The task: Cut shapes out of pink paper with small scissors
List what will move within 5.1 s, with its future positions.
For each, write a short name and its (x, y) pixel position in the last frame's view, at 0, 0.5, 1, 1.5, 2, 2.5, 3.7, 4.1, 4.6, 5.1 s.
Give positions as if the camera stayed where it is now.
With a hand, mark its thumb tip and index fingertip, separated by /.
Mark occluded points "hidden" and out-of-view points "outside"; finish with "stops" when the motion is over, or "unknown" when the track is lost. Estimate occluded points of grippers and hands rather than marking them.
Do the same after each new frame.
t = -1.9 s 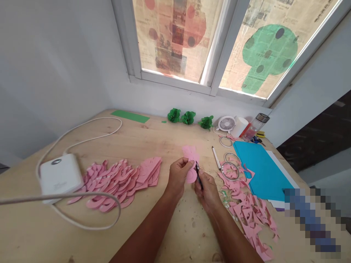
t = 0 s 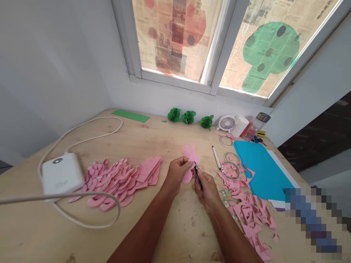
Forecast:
right hand: (199, 170)/(193, 177) (198, 170)/(194, 179) (198, 170)/(193, 178) (199, 171)/(196, 181) (198, 171)/(197, 181) stops

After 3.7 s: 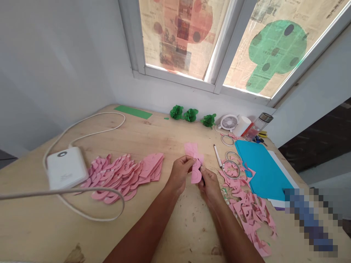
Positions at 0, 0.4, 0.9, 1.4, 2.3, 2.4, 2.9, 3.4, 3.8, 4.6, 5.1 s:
pink paper piece: (195, 161) (195, 160) (195, 160) (195, 160) (194, 161) (194, 161) (193, 161) (191, 161) (191, 161) (189, 163) (189, 164)
right hand: (202, 167)/(201, 178) (203, 167)/(200, 178) (203, 167)/(201, 179) (202, 168)/(201, 179) (201, 168)/(201, 180) (201, 168)/(201, 181) (202, 168)/(201, 180) (201, 167)/(197, 178) (201, 168)/(195, 175) (199, 169)/(194, 177) (199, 170)/(194, 178)

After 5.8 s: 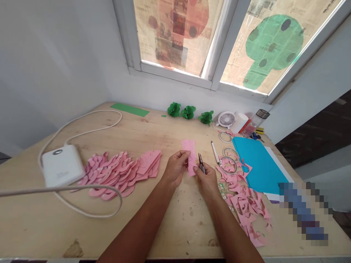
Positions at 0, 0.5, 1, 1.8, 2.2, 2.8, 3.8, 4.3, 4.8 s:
small dark scissors: (202, 164) (208, 162) (206, 165) (203, 169) (201, 171) stops
left hand: (192, 154)/(190, 156) (200, 163)/(194, 167) (197, 161)/(195, 159) (191, 157)/(190, 156) (192, 156)/(191, 156) (193, 156)/(192, 158) (195, 157)/(193, 156) stops
right hand: (194, 167)/(195, 168) (201, 164)/(201, 166) unknown

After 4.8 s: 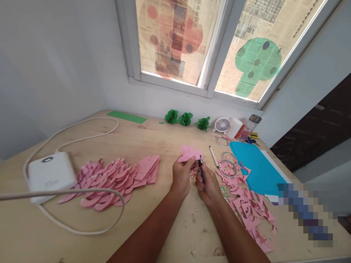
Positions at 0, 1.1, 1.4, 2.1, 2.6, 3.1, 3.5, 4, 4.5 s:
left hand: (197, 158)/(195, 158) (196, 157)/(196, 160) (195, 157)/(192, 158) (195, 158)/(192, 158) (194, 157)/(191, 158) (194, 157)/(190, 159) (197, 160)/(194, 162) (196, 159)/(193, 162) (194, 159)/(189, 164)

